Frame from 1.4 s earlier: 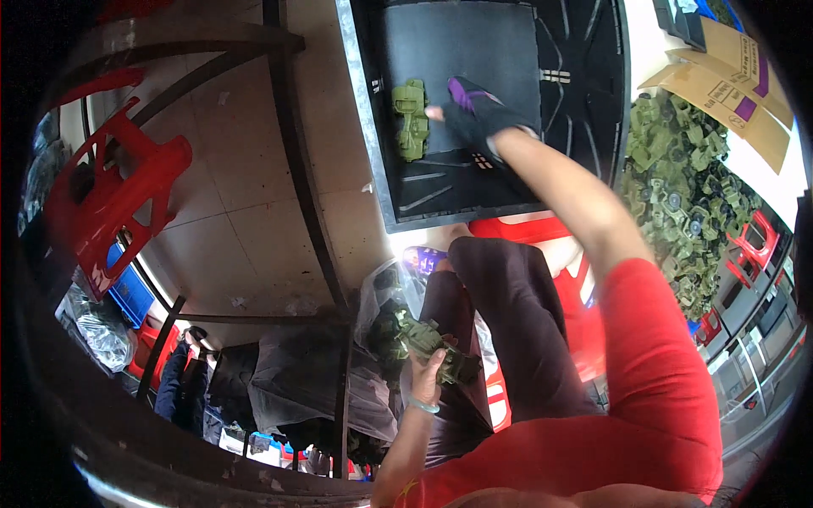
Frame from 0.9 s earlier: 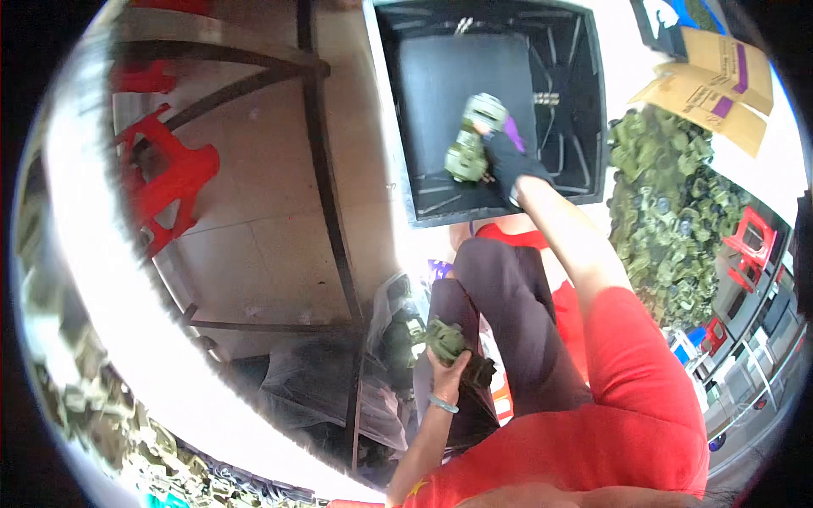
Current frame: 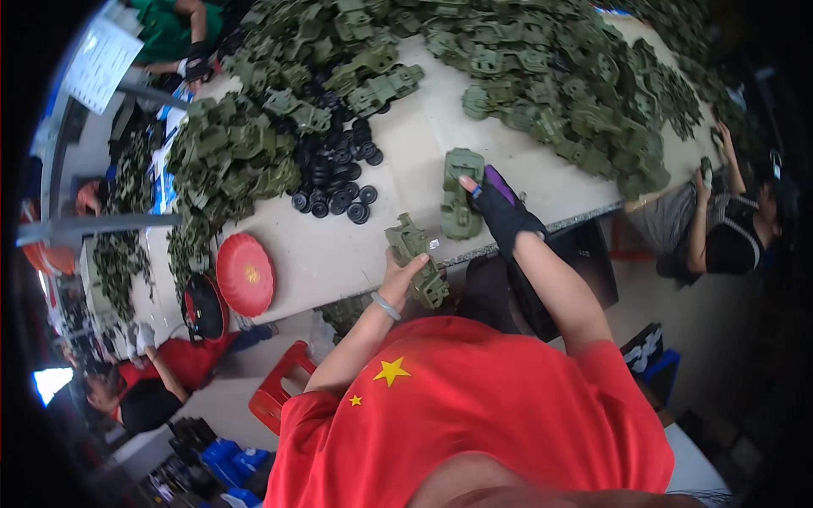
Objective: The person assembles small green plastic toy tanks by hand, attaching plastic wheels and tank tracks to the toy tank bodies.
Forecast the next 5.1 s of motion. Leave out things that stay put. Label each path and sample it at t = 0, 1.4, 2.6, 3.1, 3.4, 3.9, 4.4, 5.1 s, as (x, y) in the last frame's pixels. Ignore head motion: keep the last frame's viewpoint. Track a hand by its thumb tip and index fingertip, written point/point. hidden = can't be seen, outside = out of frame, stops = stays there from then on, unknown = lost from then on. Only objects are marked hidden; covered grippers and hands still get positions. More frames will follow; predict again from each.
green toy tank body: (418, 260) (428, 245) (448, 213) (447, 211) (448, 220) (450, 235) (419, 232) (420, 247)
green toy tank body: (461, 193) (402, 124) stops
black plastic wheel: hidden (436, 201) (453, 208) (445, 206) (439, 209) (429, 212) (420, 216) hidden
black plastic wheel: (368, 194) (368, 194) (368, 194) (368, 194) (368, 194) (368, 194) (368, 194) (436, 195)
left hand: (427, 255)/(409, 242) (429, 245)/(427, 226) (459, 238)/(424, 207) (458, 245)/(424, 207) (460, 239)/(439, 213) (464, 248)/(441, 222) (449, 244)/(397, 231) (409, 252)/(419, 224)
right hand: (469, 178)/(471, 168) (438, 200)/(437, 195) (460, 219)/(449, 195) (450, 211)/(440, 187) (425, 229)/(412, 223) (417, 205)/(413, 194) (402, 181)/(397, 171) (453, 201)/(443, 189)

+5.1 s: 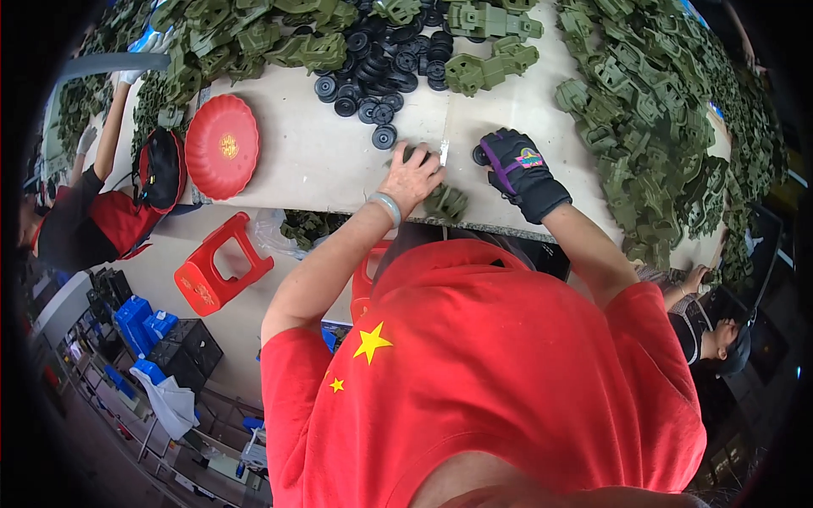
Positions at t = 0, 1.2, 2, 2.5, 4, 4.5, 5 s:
green toy tank body: (434, 193) (457, 192) (452, 192) (446, 195) (448, 172) (451, 182) (451, 184)
black plastic wheel: (481, 155) (481, 183) (467, 176) (459, 172) hidden hidden hidden
left hand: (421, 192)/(446, 170) (442, 195)/(448, 176) (448, 192)/(451, 180) (438, 213)/(430, 183) (458, 202)/(430, 152) (463, 204)/(436, 165) (464, 204)/(438, 166)
right hand: (492, 168)/(490, 151) (476, 161)/(474, 142) (464, 174)/(464, 156) (418, 141)/(406, 123) (475, 169)/(466, 144) (429, 150)/(424, 137) (424, 149)/(425, 137)

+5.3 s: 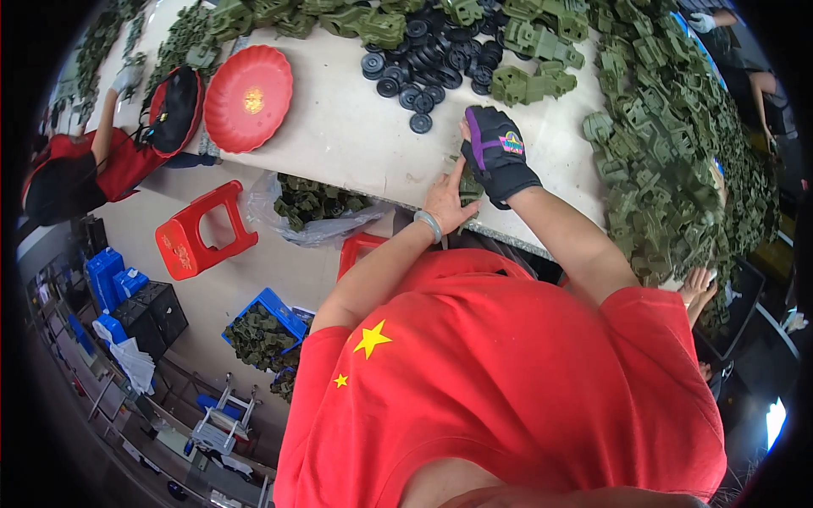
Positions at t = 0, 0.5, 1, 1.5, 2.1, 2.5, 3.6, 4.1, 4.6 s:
green toy tank body: (469, 182) (471, 182) (473, 181) (399, 171) (444, 167) (451, 186) (457, 186) (447, 188) hidden
black plastic wheel: hidden hidden hidden (386, 142) (396, 157) (403, 167) (413, 171) hidden hidden
black plastic wheel: hidden hidden hidden hidden (486, 150) (472, 175) hidden hidden hidden
left hand: (477, 206)/(458, 155) (481, 207)/(462, 160) (477, 206)/(459, 162) (421, 181)/(372, 162) (413, 164)/(440, 139) (433, 198)/(440, 168) (447, 187)/(448, 177) (429, 193)/(426, 179) (323, 238)/(327, 232)
right hand: (465, 125)/(472, 122) (467, 127)/(474, 122) (447, 133)/(449, 116) (444, 120)/(438, 103) (496, 167)/(493, 152) (483, 186)/(471, 163) (465, 160)/(461, 150) (445, 138)/(446, 131) (482, 176)/(485, 173)

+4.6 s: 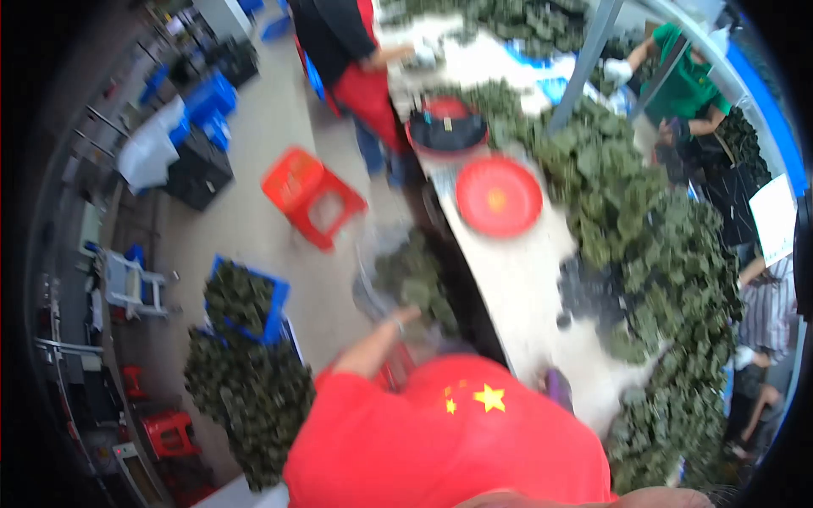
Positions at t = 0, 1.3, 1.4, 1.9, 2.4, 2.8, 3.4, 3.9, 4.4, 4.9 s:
green toy tank body: (625, 343) (625, 343) (625, 343) (625, 343) (625, 343) (625, 343) (625, 343) (618, 351) (517, 345) (518, 340)
black plastic wheel: (563, 320) (563, 320) (563, 320) (563, 320) (563, 320) (563, 320) (563, 320) (563, 320) (563, 320) (569, 354)
left hand: (413, 306)/(415, 305) (424, 314)/(421, 309) (430, 313)/(428, 310) (430, 333)/(428, 327) (399, 347)/(394, 344) (409, 339)/(406, 332) (470, 319)/(478, 316) (513, 364)/(522, 355) (526, 348)/(527, 332) (518, 353)/(513, 308)
right hand: (555, 378)/(556, 378) (553, 403)/(553, 405) (552, 406)/(553, 408) (541, 411)/(543, 412) (535, 402)/(537, 404) (534, 402)/(537, 402) (583, 387)/(598, 377) (608, 361)/(621, 353) (568, 351)/(576, 337) (566, 362)/(572, 357)

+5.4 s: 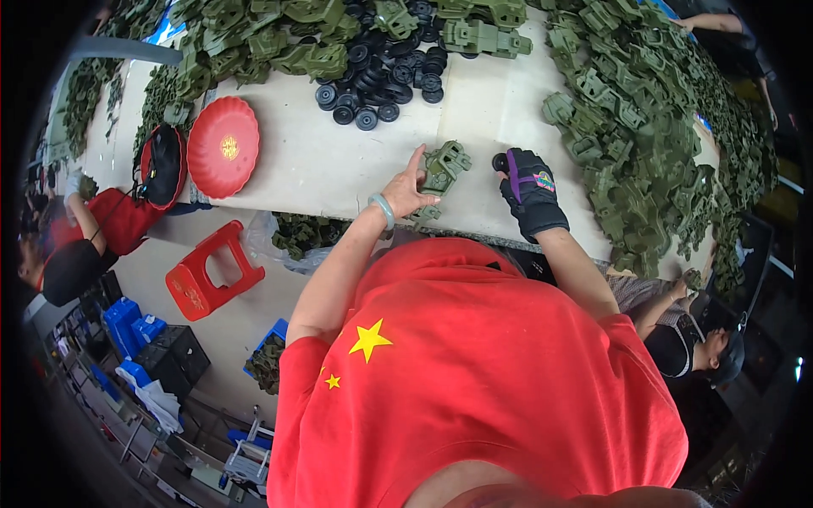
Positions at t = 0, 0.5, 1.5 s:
left hand: (435, 200)/(419, 142) (444, 202)/(441, 150) (448, 204)/(443, 152)
right hand: (501, 175)/(508, 165) (496, 177)/(497, 155) (455, 147)/(447, 124)

